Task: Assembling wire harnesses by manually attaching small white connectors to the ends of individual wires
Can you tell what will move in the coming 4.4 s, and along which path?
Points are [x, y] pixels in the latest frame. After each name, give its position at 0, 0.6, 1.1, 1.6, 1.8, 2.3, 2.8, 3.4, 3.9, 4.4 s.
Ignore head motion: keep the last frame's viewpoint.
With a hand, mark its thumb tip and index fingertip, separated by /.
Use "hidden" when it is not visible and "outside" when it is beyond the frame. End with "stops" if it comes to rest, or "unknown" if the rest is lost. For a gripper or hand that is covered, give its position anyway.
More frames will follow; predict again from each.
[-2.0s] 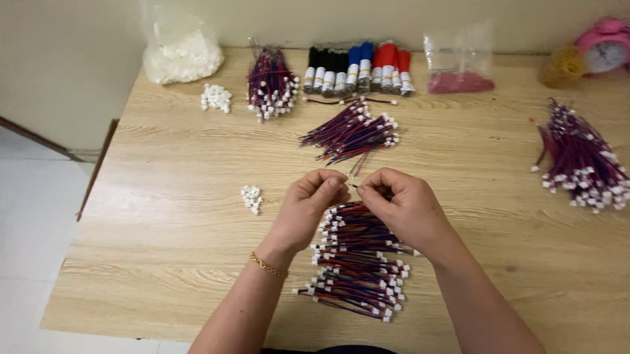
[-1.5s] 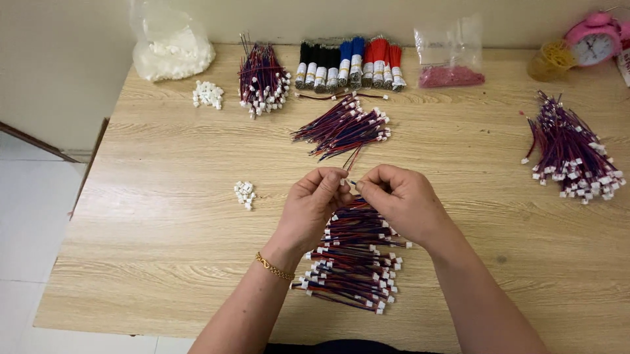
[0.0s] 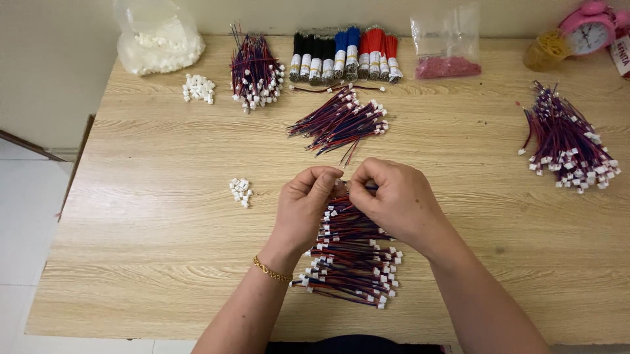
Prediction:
red and blue wire harness: [350, 185] [347, 181] [346, 177] [348, 170] [351, 171] [367, 165] [348, 177] [354, 166] [363, 178] [363, 178]
small white connector: [343, 183] [341, 179] [341, 177] [340, 169] [344, 169] [362, 164] [340, 170] [344, 166] [341, 179] [338, 189]
left hand: [331, 172]/[340, 172] [333, 171]/[341, 170] [333, 170]/[341, 171] [330, 163]/[340, 155] [335, 167]/[341, 163] [353, 164]/[360, 162] [331, 162]/[338, 160] [337, 159]/[344, 157] [329, 179]/[332, 179] [334, 202]/[334, 202]
right hand: [350, 186]/[357, 192] [352, 183]/[352, 190] [348, 178]/[350, 182] [350, 168]/[348, 172] [351, 171]/[351, 176] [369, 170]/[370, 174] [352, 182]/[350, 179] [353, 167]/[362, 170] [352, 173]/[352, 171] [374, 126]/[373, 120]

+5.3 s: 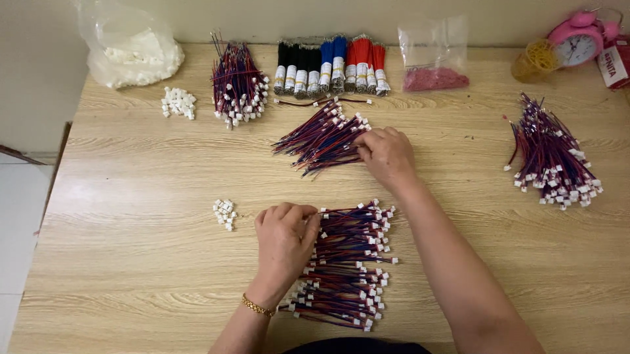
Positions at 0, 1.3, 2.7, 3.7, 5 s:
red and blue wire harness: [345, 157] [353, 183] [324, 205] [333, 201] [330, 204]
left hand: [317, 217]/[316, 213] [313, 184]/[318, 193] [321, 199]/[323, 200] [252, 196]/[252, 196] [321, 194]/[327, 194]
right hand: [360, 150]/[358, 145] [388, 168]/[401, 141] [340, 195]/[334, 192] [342, 198]/[339, 198] [333, 201]/[338, 201]

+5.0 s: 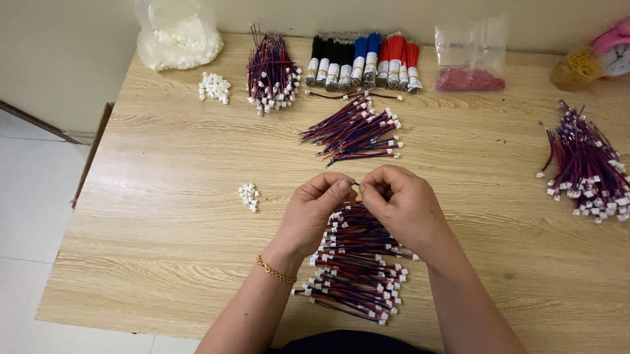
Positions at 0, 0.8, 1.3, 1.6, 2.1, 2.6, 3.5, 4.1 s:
left hand: [347, 180]/[352, 181] [346, 181]/[350, 183] [334, 174]/[346, 179] [337, 174]/[348, 181] [343, 176]/[348, 183] [348, 180]/[351, 188] [336, 173]/[340, 168] [338, 172]/[341, 167]

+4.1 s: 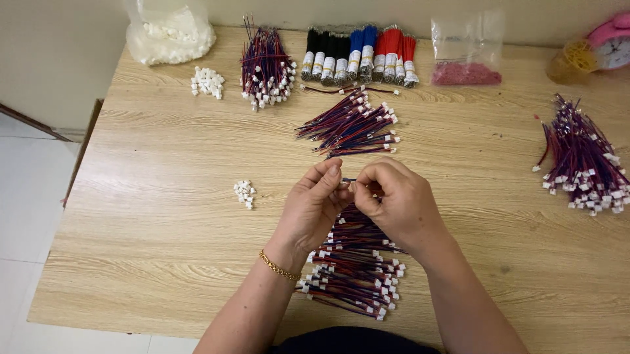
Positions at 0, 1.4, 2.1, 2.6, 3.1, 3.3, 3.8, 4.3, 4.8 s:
red and blue wire harness: [351, 181] [375, 194] [375, 194] [375, 194] hidden hidden hidden hidden hidden
red and blue wire harness: [362, 151] [362, 151] [378, 162] [386, 169] [365, 176] [360, 180] [357, 175] [356, 176] [351, 174]
left hand: [335, 168]/[339, 162] [337, 189]/[336, 191] [355, 177]/[356, 161] [365, 177]/[369, 176] [350, 178]/[352, 181] [353, 181]/[354, 186] [348, 177]/[351, 173] [345, 175]/[348, 177] [336, 174]/[342, 176]
right hand: [355, 181]/[363, 186] [388, 162]/[387, 156] [406, 163]/[405, 153] [412, 173]/[408, 157] [381, 174]/[378, 163] [365, 179]/[361, 179] [366, 183]/[367, 183] [365, 180]/[366, 182] [362, 171]/[359, 168]

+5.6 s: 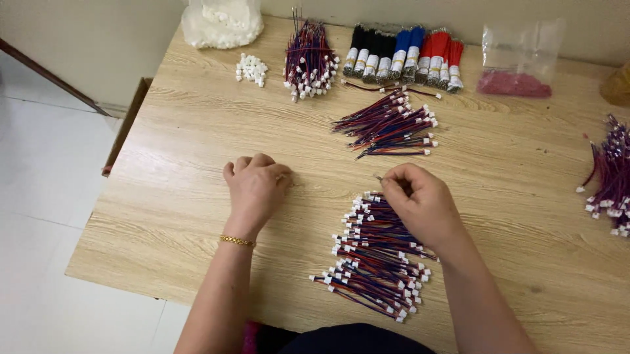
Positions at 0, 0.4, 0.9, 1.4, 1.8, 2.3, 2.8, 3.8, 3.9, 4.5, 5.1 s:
red and blue wire harness: [382, 180] [386, 181] [391, 186] [393, 188] [387, 188] [389, 188] [390, 186] [390, 183] [389, 184] stops
left hand: [286, 181]/[287, 175] [302, 168]/[302, 165] [374, 179]/[379, 172] [375, 182]/[381, 175] [372, 183]/[377, 178] [377, 183]/[382, 179] [376, 180]/[381, 176] [376, 175]/[381, 170] [375, 176]/[380, 171] [374, 179]/[379, 173] [377, 182]/[380, 176]
right hand: [386, 185]/[384, 185] [390, 186]/[390, 188] [394, 190]/[397, 193] [398, 191]/[399, 195] [393, 193]/[397, 198] [394, 190]/[398, 193] [395, 188]/[398, 194] [396, 184]/[393, 181] [399, 184]/[394, 182] [397, 186]/[401, 191] [391, 183]/[398, 189]

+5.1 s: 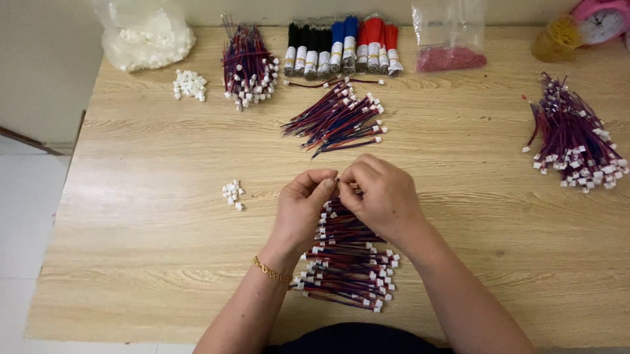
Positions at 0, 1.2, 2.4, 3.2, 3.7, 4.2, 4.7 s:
red and blue wire harness: [340, 182] [351, 191] stops
small white connector: [336, 179] hidden [325, 193] stops
red and blue wire harness: [348, 146] [374, 168] [354, 180] [346, 180] [341, 180] [351, 174] [346, 180]
left hand: [331, 180]/[334, 173] [368, 166]/[368, 144] [351, 185]/[352, 186] [338, 180]/[338, 179] [334, 180]/[335, 178] [244, 195]/[243, 186] [260, 187]/[256, 180]
right hand: [341, 180]/[348, 185] [384, 165]/[380, 155] [359, 178]/[360, 176] [356, 183]/[356, 183] [352, 180]/[347, 175] [358, 177]/[356, 177] [348, 184]/[348, 184]

